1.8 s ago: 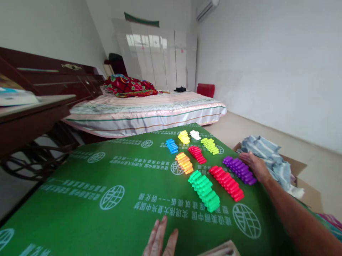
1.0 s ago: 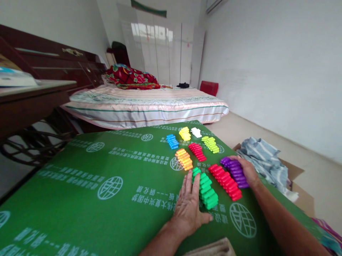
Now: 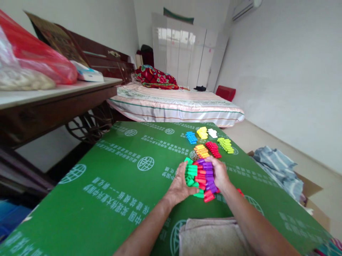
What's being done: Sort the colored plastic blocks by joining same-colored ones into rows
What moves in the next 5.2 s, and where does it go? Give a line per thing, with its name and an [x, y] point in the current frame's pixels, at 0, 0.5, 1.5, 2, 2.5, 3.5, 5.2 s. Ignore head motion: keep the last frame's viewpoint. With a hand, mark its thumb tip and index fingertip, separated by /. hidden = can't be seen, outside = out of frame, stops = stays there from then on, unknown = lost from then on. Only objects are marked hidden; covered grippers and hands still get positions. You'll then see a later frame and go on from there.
green plastic blocks: [192, 176] [160, 178] [143, 194] [146, 194] stops
bright red plastic blocks: [201, 178] [175, 184] [168, 193] [176, 199] [176, 199] [164, 186] hidden
purple plastic blocks: [209, 177] [181, 175] [165, 183] [174, 181] [174, 181] [167, 177] [170, 177]
orange plastic blocks: [201, 151] [201, 151] [201, 151] [201, 151] [201, 151] [201, 151] [196, 157]
dark red plastic blocks: [213, 149] [213, 149] [213, 149] [213, 149] [213, 149] [213, 149] [204, 159]
left hand: [199, 192]/[187, 162] [170, 174]/[165, 163] [159, 179]/[159, 170] [152, 175]/[150, 169] [152, 172]/[147, 167] [190, 181]/[192, 176] unknown
right hand: [208, 158]/[207, 159] [181, 160]/[181, 160] [167, 177]/[162, 169] [192, 171]/[190, 164] [219, 192]/[222, 179] [197, 186]/[190, 181] [200, 144]/[198, 144]

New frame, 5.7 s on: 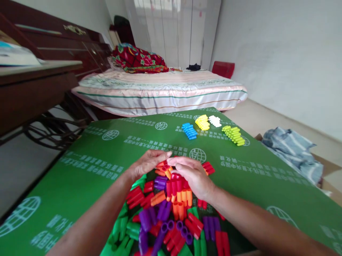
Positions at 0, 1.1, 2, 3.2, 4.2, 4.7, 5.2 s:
orange plastic blocks: [176, 193] [183, 193] [187, 204] [179, 173] stops
dark red plastic blocks: [176, 183] [185, 176] [203, 180] [203, 184] stops
blue plastic blocks: [189, 131] [189, 131] [189, 131] [189, 131] [163, 156] [155, 167] [155, 170]
yellow plastic blocks: [203, 122] [203, 122] [203, 122] [203, 122] [174, 146] [171, 153] [174, 165]
white plastic blocks: [215, 121] [215, 121] [215, 121] [215, 121] [186, 148] [188, 149] [185, 154]
lime green plastic blocks: [234, 135] [234, 135] [234, 135] hidden [198, 159] [197, 160] [200, 167]
left hand: [173, 155]/[167, 165] [182, 172]/[182, 171] [194, 197]/[190, 195] [191, 117]/[189, 119] [182, 122]/[183, 129] [182, 135]/[182, 137] [187, 148]/[182, 152]
right hand: [175, 167]/[169, 165] [190, 169]/[186, 170] [203, 191]/[199, 183] unknown

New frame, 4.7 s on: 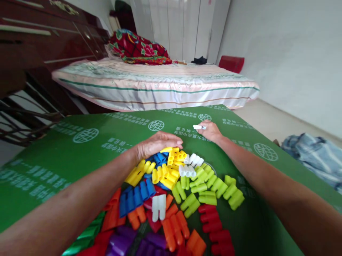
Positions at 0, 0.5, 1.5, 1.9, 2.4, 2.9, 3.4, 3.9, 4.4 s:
blue plastic blocks: [138, 193] [134, 206] [89, 238] stops
yellow plastic blocks: [166, 169] [166, 196] hidden hidden outside outside hidden outside hidden
white plastic blocks: [191, 166] [187, 172] outside outside outside outside hidden outside hidden
lime green plastic blocks: [206, 186] [210, 198] [215, 214] [215, 214] [198, 219] outside hidden outside hidden
left hand: [183, 143]/[183, 144] [191, 170]/[182, 172] unknown
right hand: [198, 131]/[196, 130] [190, 169]/[188, 159] unknown

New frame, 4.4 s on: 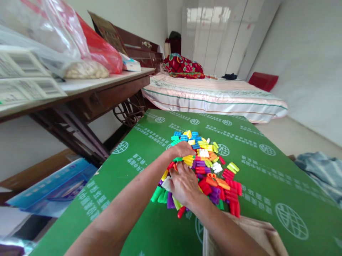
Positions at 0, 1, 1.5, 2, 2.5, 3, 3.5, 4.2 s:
left hand: [198, 153]/[190, 156] [161, 165]/[156, 158] [172, 162]/[173, 155] [196, 165]/[198, 161] [180, 144]/[181, 137] [195, 153]/[198, 151] [209, 160]/[214, 162] [209, 167]/[212, 168]
right hand: [172, 179]/[170, 173] [240, 142]/[243, 138] [226, 155]/[222, 154] [207, 155]/[205, 152] [184, 153]/[182, 150] [169, 175]/[171, 176] [219, 142]/[219, 138] unknown

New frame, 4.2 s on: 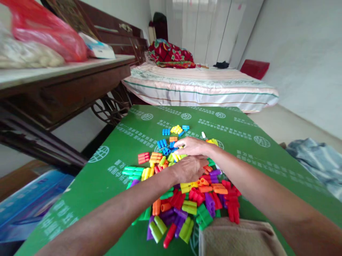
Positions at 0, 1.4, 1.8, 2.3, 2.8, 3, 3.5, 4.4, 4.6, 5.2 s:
lime green block: hidden [201, 230] [201, 230] [201, 227] [204, 214] [206, 214] [208, 204] [206, 208] [205, 211] [208, 210]
left hand: [202, 169]/[206, 169] [188, 220]/[181, 190] [196, 202]/[187, 179] [184, 206]/[180, 183] [159, 210]/[149, 187] [164, 206]/[156, 185] [170, 196]/[162, 179] [163, 196]/[160, 184] stops

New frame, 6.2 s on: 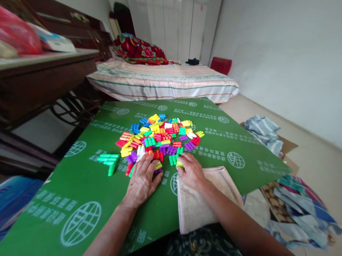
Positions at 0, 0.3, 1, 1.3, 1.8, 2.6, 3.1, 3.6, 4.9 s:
lime green block: [180, 164] [180, 164] [179, 167] [179, 168] [179, 169] [179, 170] [173, 175] stops
lime green block: [158, 166] [153, 172] [147, 172] [142, 172] [130, 171] stops
left hand: [160, 173]/[158, 163] [159, 173]/[154, 168] [155, 171]/[148, 171] [149, 169]/[143, 169] [135, 168]/[132, 166] [131, 168]/[130, 168] [132, 168]/[131, 169] [131, 169]/[131, 170] [131, 172]/[131, 168]
right hand: [179, 166]/[175, 163] [179, 167]/[175, 163] [180, 168]/[175, 164] [180, 168]/[176, 163] [180, 169]/[177, 164] [180, 169]/[177, 164] [179, 158]/[176, 154] [166, 160]/[165, 159] [154, 162]/[158, 164]

